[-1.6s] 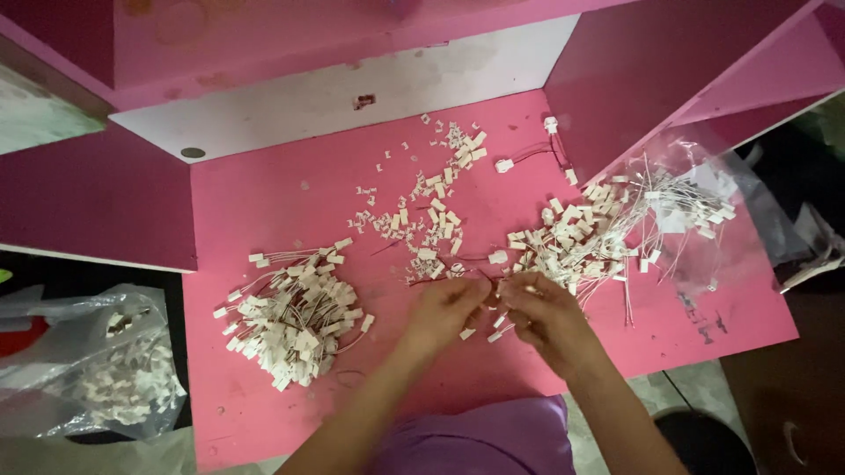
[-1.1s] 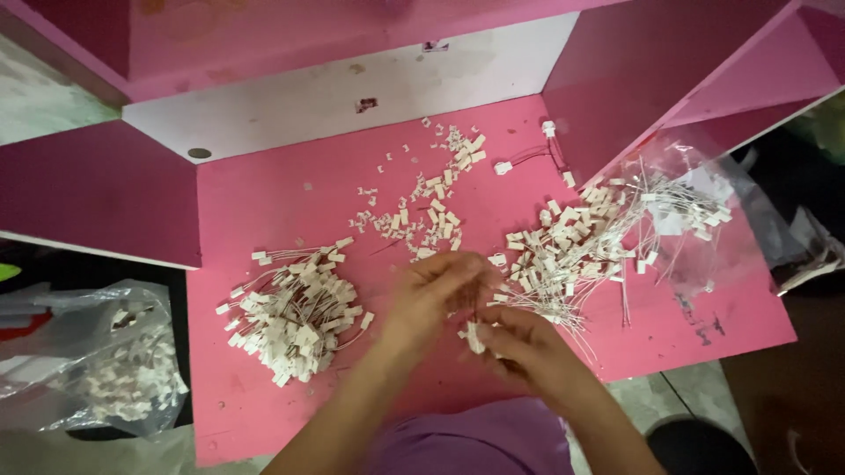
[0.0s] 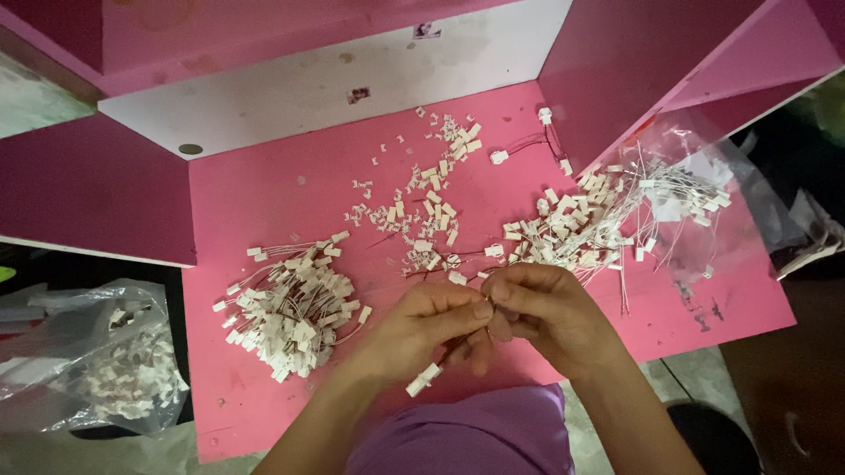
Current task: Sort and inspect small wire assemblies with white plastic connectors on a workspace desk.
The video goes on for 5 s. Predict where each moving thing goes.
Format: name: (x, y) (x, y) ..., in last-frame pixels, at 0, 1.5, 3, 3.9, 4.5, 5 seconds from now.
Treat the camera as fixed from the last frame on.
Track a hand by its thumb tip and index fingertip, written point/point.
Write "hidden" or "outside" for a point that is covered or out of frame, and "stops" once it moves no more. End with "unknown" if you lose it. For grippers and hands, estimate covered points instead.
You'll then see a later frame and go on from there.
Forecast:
red wire lead with white plug: (438, 362) (416, 370) (425, 361) (456, 337) (441, 345) (467, 309)
small cream connector housing: hidden (499, 308) (489, 307) (490, 328) (475, 328) (476, 306)
left hand: (485, 303)/(498, 333) (464, 323)/(473, 346) (474, 324)/(474, 347) (399, 269)/(397, 267) (413, 262)/(409, 258) (461, 288)/(463, 278)
right hand: (500, 285)/(491, 291) (518, 295)/(495, 295) (499, 300)/(483, 299) (495, 317)/(484, 316) (476, 311)/(473, 329) (481, 293)/(470, 296)

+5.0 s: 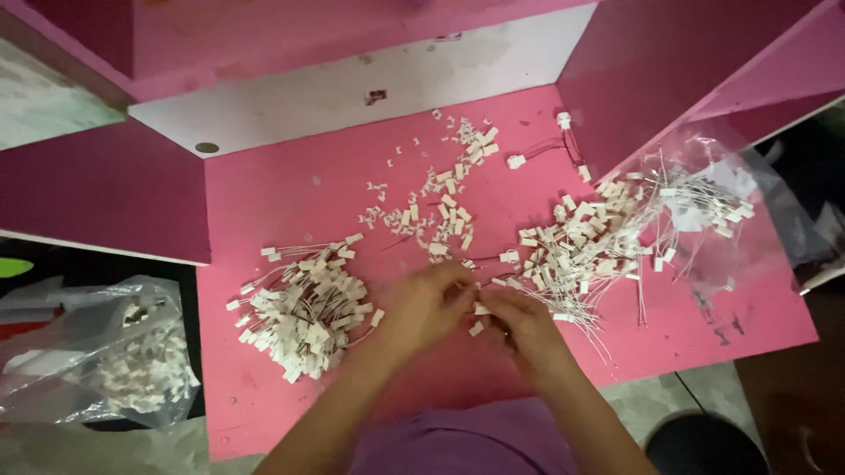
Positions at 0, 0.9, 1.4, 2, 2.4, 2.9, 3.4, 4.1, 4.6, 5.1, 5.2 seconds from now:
red wire lead with white plug: (473, 311) hidden hidden hidden hidden hidden (267, 304) (511, 380) (497, 350) stops
small cream connector housing: (482, 309) (487, 313) (480, 317) hidden hidden hidden hidden (536, 364) (523, 341) (530, 338) (534, 335)
left hand: (467, 290)/(470, 280) (478, 327)/(474, 307) (472, 329)/(469, 311) (293, 286)/(276, 277) (445, 305)/(439, 295) (255, 294)/(251, 295) (277, 301)/(271, 296) (507, 312)/(499, 304) (488, 311)/(486, 309) (481, 330)/(480, 314) (481, 327)/(480, 310)
right hand: (487, 295)/(476, 298) (502, 303)/(504, 309) (493, 307)/(495, 313) (510, 299)/(508, 293) (484, 332)/(472, 319) (478, 336)/(478, 326) (460, 336)/(462, 329) (535, 347)/(528, 358) (518, 325)/(512, 322) (526, 323)/(520, 309) (529, 322)/(526, 307)

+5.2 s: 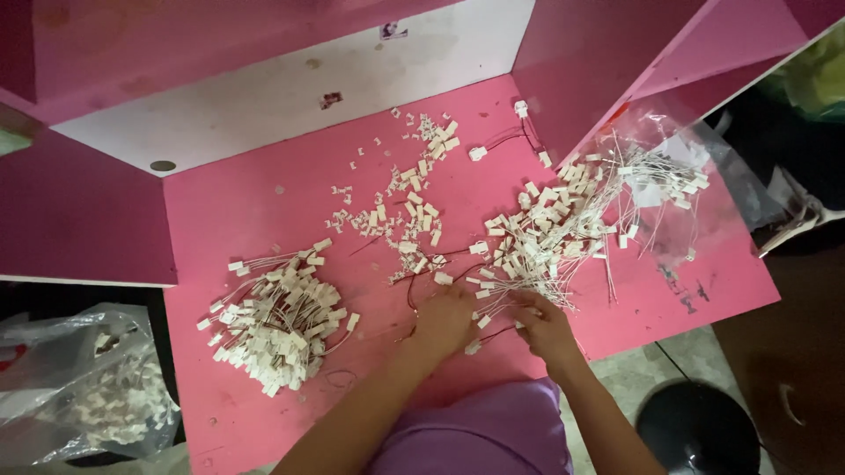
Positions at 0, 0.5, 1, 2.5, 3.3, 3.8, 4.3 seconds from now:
red wire lead with white plug: (488, 339) (494, 331) (499, 323) (462, 372) (468, 361) (497, 379) (474, 360)
small cream connector housing: (519, 325) (525, 318) (528, 307) (487, 353) (507, 321) (514, 322) (498, 324)
white wire lead with white connector: (502, 310) (502, 310) (481, 311) (457, 309) (429, 389) (422, 392) (428, 386)
left hand: (467, 322)/(464, 306) (462, 320)/(456, 315) (465, 327)/(454, 329) (448, 292)/(461, 295) (455, 321)/(467, 346) (464, 332)/(478, 336) (457, 323)/(472, 331)
right hand: (512, 313)/(509, 298) (518, 307)/(513, 291) (524, 295)/(522, 278) (473, 335)/(456, 334) (502, 292)/(485, 291) (510, 285)/(490, 303) (500, 296)/(488, 301)

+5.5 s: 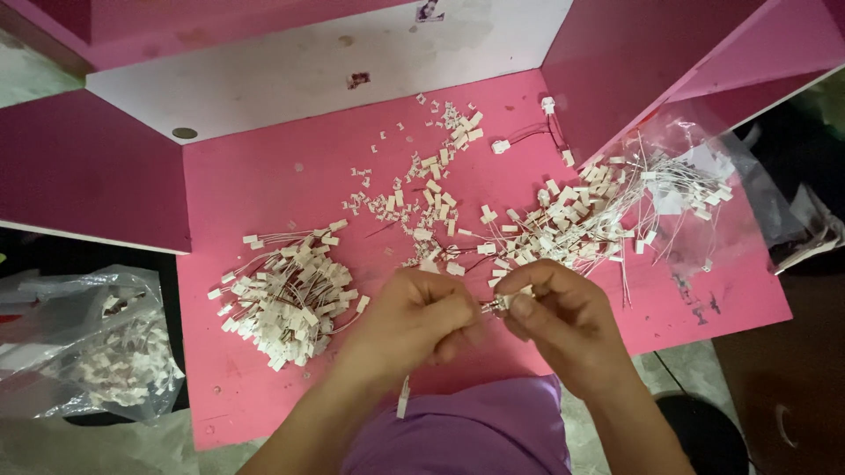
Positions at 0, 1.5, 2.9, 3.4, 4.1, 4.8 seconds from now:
red wire lead with white plug: (483, 311) (474, 319) (452, 339) (457, 359) (493, 381) hidden
small cream connector housing: (504, 303) (506, 316) (506, 300) (496, 318) (517, 325) (493, 301)
white wire lead with white connector: (411, 373) (448, 342) (447, 356) (396, 343) (420, 363) hidden
left hand: (470, 307)/(471, 331) (406, 263)/(407, 265) (472, 279)/(483, 257) (447, 263)/(462, 248) (490, 316)/(493, 271) (480, 318)/(490, 288)
right hand: (520, 302)/(504, 293) (523, 309)/(508, 308) (525, 275)/(508, 305) (502, 291)/(480, 311) (507, 299)/(488, 301) (509, 288)/(509, 297)

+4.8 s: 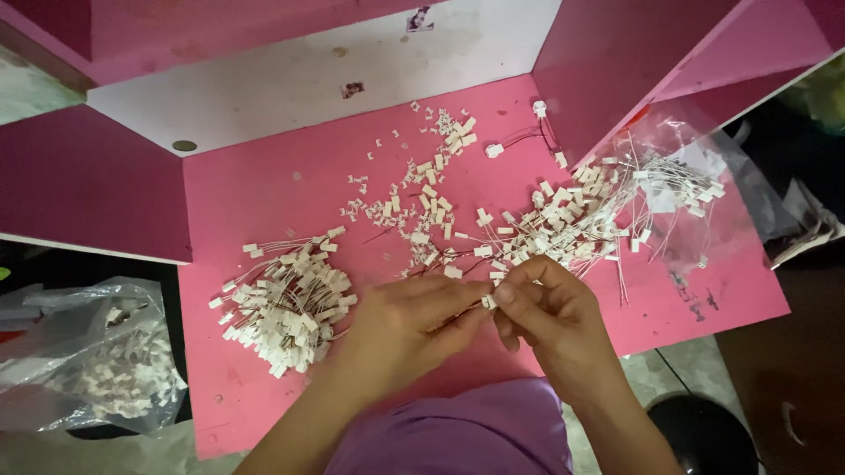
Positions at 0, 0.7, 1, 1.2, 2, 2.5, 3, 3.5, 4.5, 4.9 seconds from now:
red wire lead with white plug: (440, 305) (440, 305) (440, 305) (440, 305) (476, 306) (457, 307) (442, 310) (470, 285) (428, 342) (432, 354)
small cream connector housing: (459, 324) (459, 324) (459, 324) (459, 324) hidden hidden hidden hidden (484, 291) (490, 288)
left hand: (477, 317)/(486, 288) (298, 291)/(295, 284) (389, 325)/(395, 315) (427, 334)/(417, 317) (419, 281)/(418, 273) (450, 291)/(459, 289) (434, 270)/(443, 262) (469, 295)/(472, 289) (451, 309)/(443, 313) (454, 317)/(449, 319)
right hand: (506, 288)/(506, 296) (482, 306)/(482, 301) (467, 304)/(457, 285) (460, 325)/(450, 306) (481, 295)/(462, 291) (462, 306)/(459, 305) (476, 296)/(460, 289) (492, 272)/(481, 271) (495, 306)/(476, 267) (503, 290)/(486, 270)

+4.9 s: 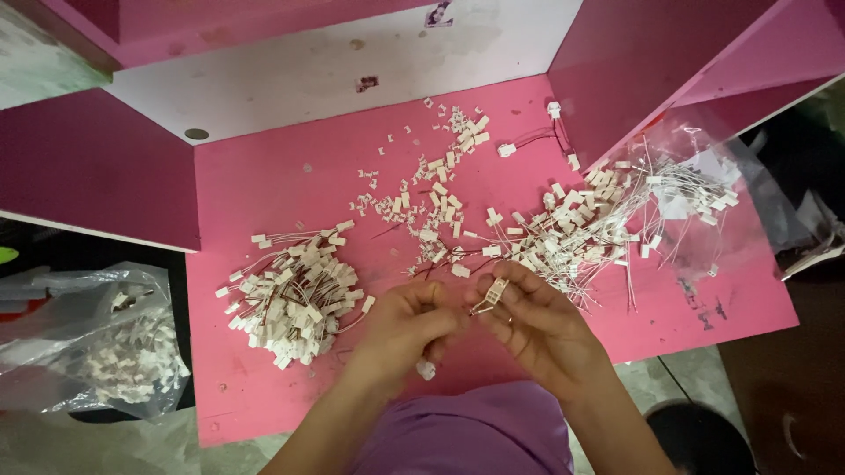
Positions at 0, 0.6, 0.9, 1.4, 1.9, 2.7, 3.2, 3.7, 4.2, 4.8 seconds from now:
red wire lead with white plug: (436, 355) (436, 355) (435, 353) (469, 303) (474, 307) (435, 350) (433, 349) (445, 337) (447, 335) (436, 324)
small cream connector housing: (496, 290) (492, 291) (493, 290) (498, 285) (495, 284) (482, 293) (480, 297) (490, 327) (482, 325) (467, 311)
left hand: (459, 318)/(454, 321) (460, 310)/(451, 316) (461, 309)/(448, 313) (460, 312)/(453, 318) (470, 322)/(460, 328) (465, 312)/(459, 314) (456, 312)/(457, 313) (400, 271)/(402, 271) (397, 233)/(412, 226) (411, 250)/(399, 246)
right hand: (511, 293)/(493, 272) (509, 291)/(493, 273) (509, 292)/(496, 271) (511, 287)/(501, 271) (509, 287)/(500, 272) (494, 298)/(487, 282) (491, 301)/(484, 285) (495, 312)/(487, 321) (486, 310)/(480, 323) (471, 295)/(468, 309)

